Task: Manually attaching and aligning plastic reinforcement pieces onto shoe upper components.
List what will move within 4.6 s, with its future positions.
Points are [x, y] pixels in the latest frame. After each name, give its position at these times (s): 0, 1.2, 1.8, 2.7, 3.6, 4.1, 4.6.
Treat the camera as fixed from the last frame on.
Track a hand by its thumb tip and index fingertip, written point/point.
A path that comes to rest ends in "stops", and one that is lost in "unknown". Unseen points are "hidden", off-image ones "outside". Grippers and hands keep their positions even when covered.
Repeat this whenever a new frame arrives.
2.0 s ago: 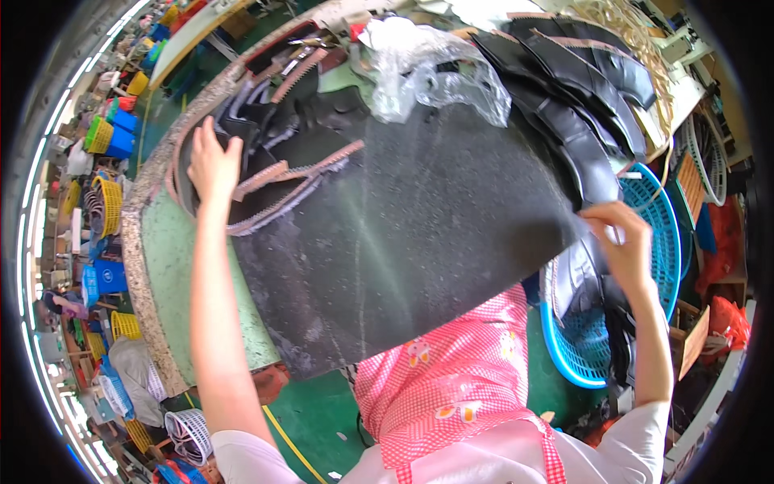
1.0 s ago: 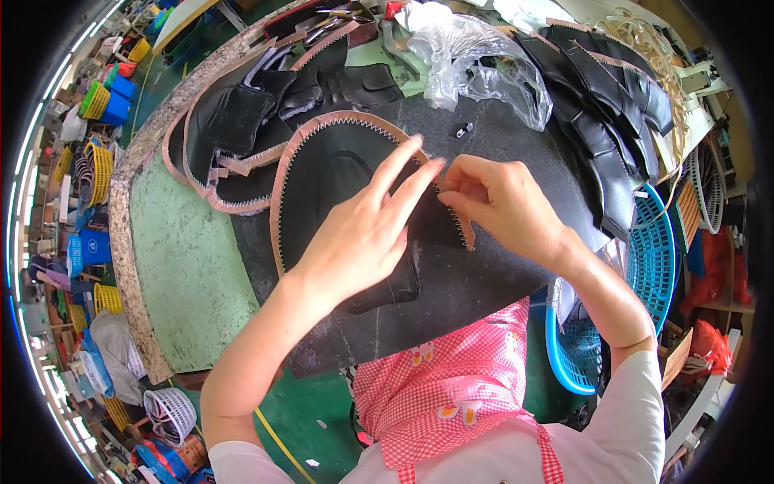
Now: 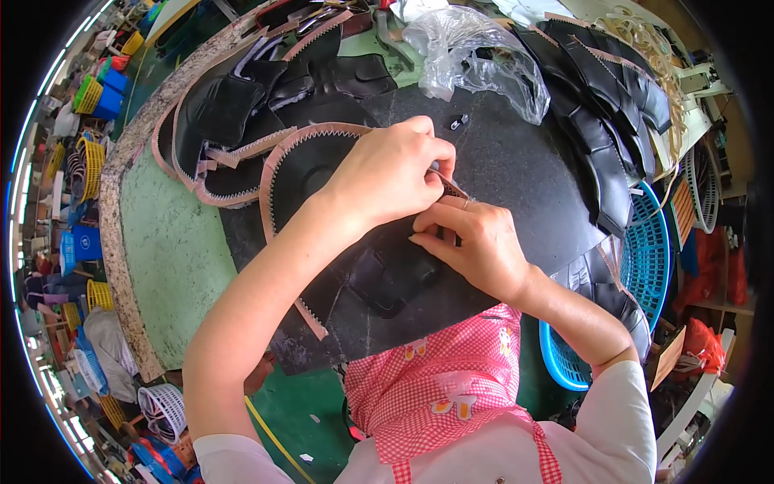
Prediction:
black shoe vamp with pink trim: [351, 236] [356, 244] [353, 250] [348, 250] [357, 245] [380, 249] [371, 258]
black leather shoe heel panel: [597, 151] [597, 151] [597, 151] [597, 151] [589, 143] [558, 168] [559, 177]
small black zipper slider: [458, 122] [453, 117] [393, 228] [391, 208] [404, 232] [431, 245] [428, 263]
left hand: [426, 177]/[433, 173] [396, 247]/[386, 230] [404, 242]/[392, 224] [406, 239]/[385, 201] [391, 224]/[391, 226] [418, 237]/[414, 239] [413, 260]/[418, 254]
right hand: [422, 239]/[426, 230] [462, 129]/[460, 116] [412, 225]/[400, 220] [409, 204]/[399, 195] [577, 150]/[599, 112] [570, 188]/[592, 139] [569, 179]/[581, 159]

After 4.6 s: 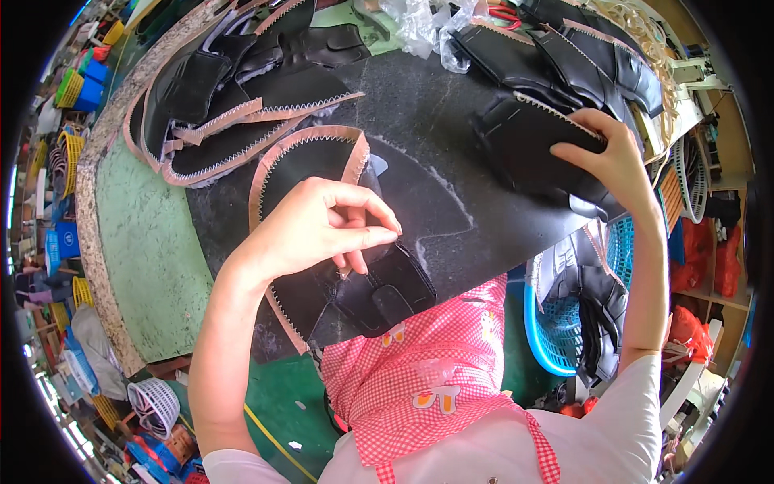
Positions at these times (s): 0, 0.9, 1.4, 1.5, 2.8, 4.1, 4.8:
black shoe vamp with pink trim: [339, 236] [337, 236] [335, 236] [335, 236] [337, 231] [325, 218] [313, 220]
black leather shoe heel panel: [544, 151] [508, 229] [502, 228] [503, 228] [523, 200] [504, 225] [493, 232]
small black zipper slider: [400, 241] [407, 237] [405, 233] [403, 231] [402, 223] [432, 280] [424, 274]
left hand: [384, 237]/[390, 231] [386, 242]/[393, 228] [390, 238]/[388, 227] [389, 236]/[387, 227] [391, 215]/[388, 221] [377, 192]/[370, 189] [369, 202]/[361, 191]
right hand: [556, 153]/[568, 133] [518, 235]/[529, 207] [513, 230]/[531, 202] [513, 229]/[531, 202] [432, 253]/[424, 229] [444, 282]/[439, 266] [472, 231]/[488, 182]

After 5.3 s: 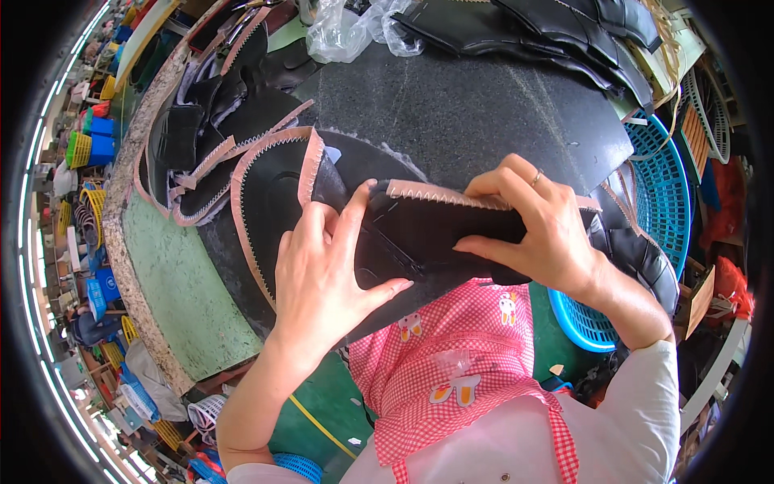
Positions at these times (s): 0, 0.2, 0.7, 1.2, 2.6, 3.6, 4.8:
black shoe vamp with pink trim: [312, 224] [312, 222] [349, 223] [584, 232] hidden hidden hidden
black leather shoe heel panel: [484, 230] [485, 234] [510, 237] [637, 253] hidden hidden hidden
black shoe vamp with pink trim: [193, 151] [193, 151] [193, 151] [201, 133] [211, 174] [303, 209] [307, 213]
clear plastic bag of zipper sliders: [359, 27] [359, 27] [359, 27] [359, 27] [338, 6] [370, 10] [370, 10]
handful of black zipper sliders: hidden hidden hidden hidden [378, 12] [407, 80] [407, 80]
left hand: [392, 283]/[365, 184] [390, 284]/[368, 181] [352, 265]/[322, 186] [197, 131]/[173, 93] [295, 21]/[304, 35] [361, 258]/[344, 192] [334, 200]/[326, 210]
right hand: [468, 240]/[477, 193] [469, 247]/[480, 201] [518, 247]/[526, 207] [660, 210]/[662, 200] [376, 22]/[368, 16] [410, 138]/[422, 148] [365, 226]/[350, 162]

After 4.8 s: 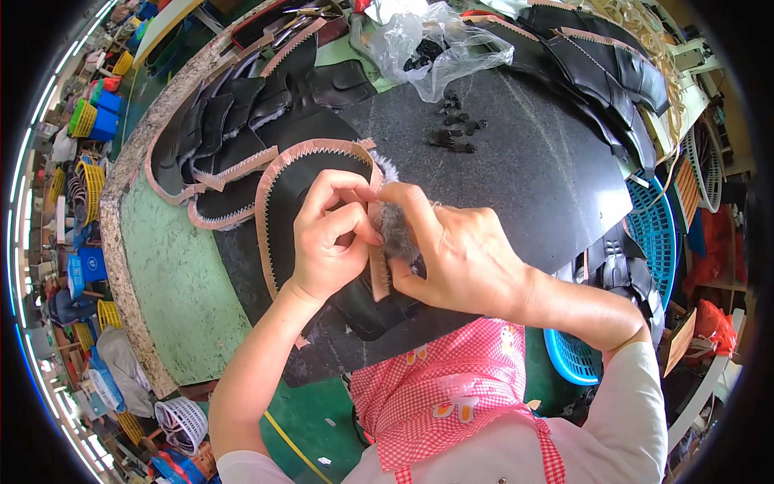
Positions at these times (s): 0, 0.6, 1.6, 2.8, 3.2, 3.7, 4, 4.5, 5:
black shoe vamp with pink trim: [345, 236] [347, 241] [348, 247] [334, 253] [334, 253] [344, 253] [348, 247] [367, 256] [366, 256]
black leather shoe heel panel: [601, 97] [601, 97] [601, 97] [601, 97] [601, 97] [601, 97] [600, 96] [543, 194] [532, 246]
small black zipper slider: hidden hidden [400, 252] [389, 239] [386, 233] [398, 253] [396, 249] [424, 261] [423, 264]
left hand: [368, 227]/[363, 236] [359, 228]/[351, 239] [383, 259]/[386, 235] [386, 253]/[381, 216] [384, 254]/[377, 209] [378, 252]/[384, 241] [382, 245]/[379, 238] [411, 257]/[408, 246] [403, 273]/[410, 250]
right hand: [402, 257]/[400, 195] [452, 220]/[439, 204] [418, 254]/[419, 245] [399, 240]/[401, 230] [394, 235]/[402, 222] [535, 112]/[533, 87] [606, 101]/[603, 76] [523, 200]/[523, 147] [502, 266]/[503, 234]

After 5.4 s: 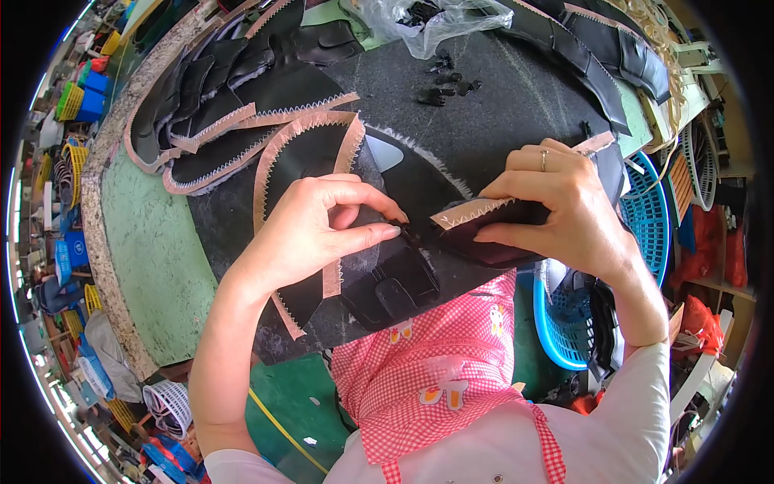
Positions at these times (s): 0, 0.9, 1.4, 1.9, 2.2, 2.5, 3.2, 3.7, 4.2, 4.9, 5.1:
black shoe vamp with pink trim: [345, 221] [347, 220] [345, 221] [346, 220] [344, 223] [344, 223] [345, 212] [348, 208] [430, 224] [597, 266] [597, 266]
black leather shoe heel panel: [526, 215] [525, 217] [523, 219] [523, 218] [531, 200] [534, 199] [534, 199] [509, 245] [568, 270] [647, 306] hidden
small black zipper slider: [406, 230] [408, 225] [403, 220] [409, 221] [406, 216] [405, 213] hidden hidden hidden hidden hidden
left hand: [383, 238]/[394, 214] [386, 236]/[389, 214] [384, 229]/[387, 213] [389, 222]/[388, 213] [391, 209]/[385, 209] [391, 206]/[390, 206] [390, 194]/[386, 184] [385, 198]/[376, 190] [332, 151]/[332, 122] [186, 105]/[179, 81] [180, 118]/[173, 93]
right hand: [492, 231]/[496, 197] [482, 233]/[488, 200] [480, 235]/[487, 202] [481, 236]/[482, 202] [433, 242]/[416, 221] [427, 233]/[419, 215] [428, 249]/[427, 232] [488, 223]/[499, 176] [565, 271]/[568, 240] [510, 147]/[495, 128] [440, 102]/[427, 86]

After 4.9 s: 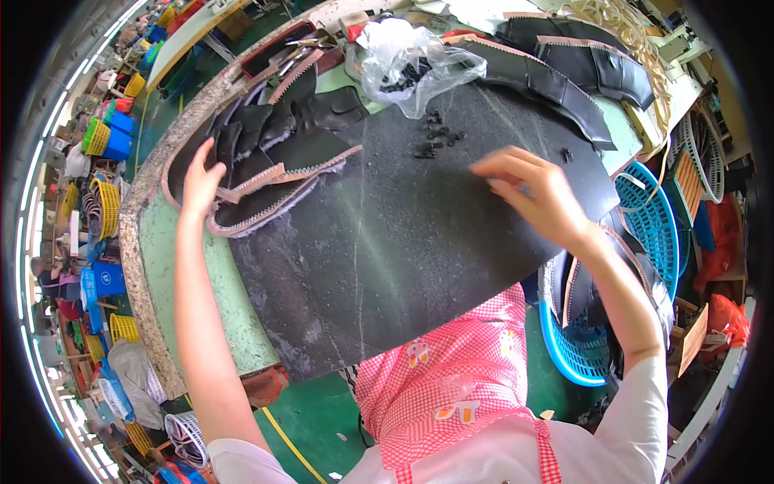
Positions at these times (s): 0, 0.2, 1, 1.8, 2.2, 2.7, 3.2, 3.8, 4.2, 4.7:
black shoe vamp with pink trim: [218, 157] [221, 155] [343, 237] [346, 248] [341, 250] [336, 256] [333, 254] [358, 258] [353, 256] [352, 256]
black leather shoe heel panel: [544, 85] [544, 85] [544, 85] [544, 85] [544, 85] [544, 85] [544, 85] [543, 86] [549, 101] [499, 227]
small black zipper slider: hidden hidden hidden [428, 153] [434, 149] [382, 223] [382, 235] [404, 252] [404, 254] [409, 250]
left hand: [223, 158]/[215, 135] [219, 169]/[211, 146] [387, 250]/[403, 186] [374, 247]/[377, 217] [377, 253]/[378, 233] [369, 250]/[364, 213] [369, 242]/[375, 220] [393, 247]/[392, 239] [390, 256]/[394, 242] [397, 262]/[398, 244]
right hand: [500, 185]/[485, 171] [439, 153]/[426, 141] [428, 200]/[437, 189] [405, 253]/[406, 238] [445, 151]/[443, 140] [393, 227]/[384, 213] [403, 241]/[398, 224] [528, 103]/[543, 68] [567, 116]/[572, 101] [526, 235]/[531, 206]

